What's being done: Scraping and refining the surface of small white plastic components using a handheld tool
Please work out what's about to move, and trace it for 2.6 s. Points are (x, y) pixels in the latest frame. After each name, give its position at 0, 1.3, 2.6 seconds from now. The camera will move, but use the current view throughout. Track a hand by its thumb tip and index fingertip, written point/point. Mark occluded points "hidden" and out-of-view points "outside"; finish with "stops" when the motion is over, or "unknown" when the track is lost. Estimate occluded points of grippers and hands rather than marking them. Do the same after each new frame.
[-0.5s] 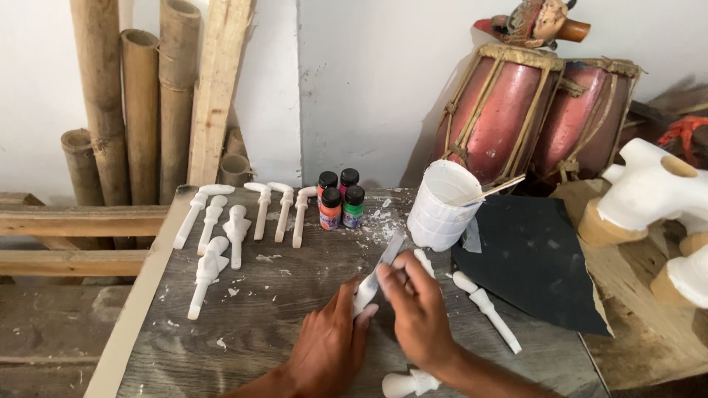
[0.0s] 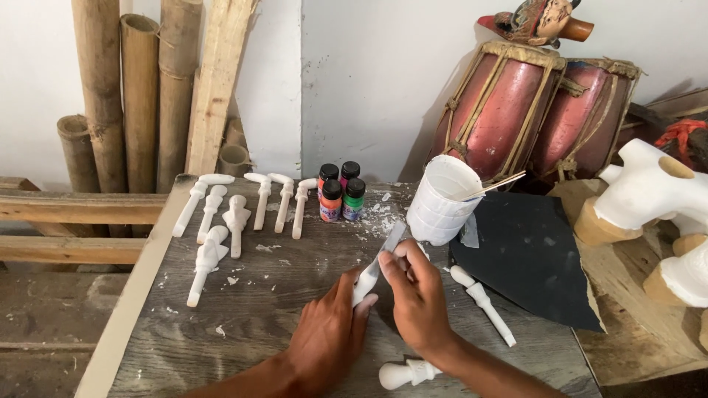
flat metal scraping blade: (387, 248) (376, 261) (376, 257)
right hand: (385, 257)/(395, 280) (378, 269)/(384, 287) (377, 266)/(380, 279)

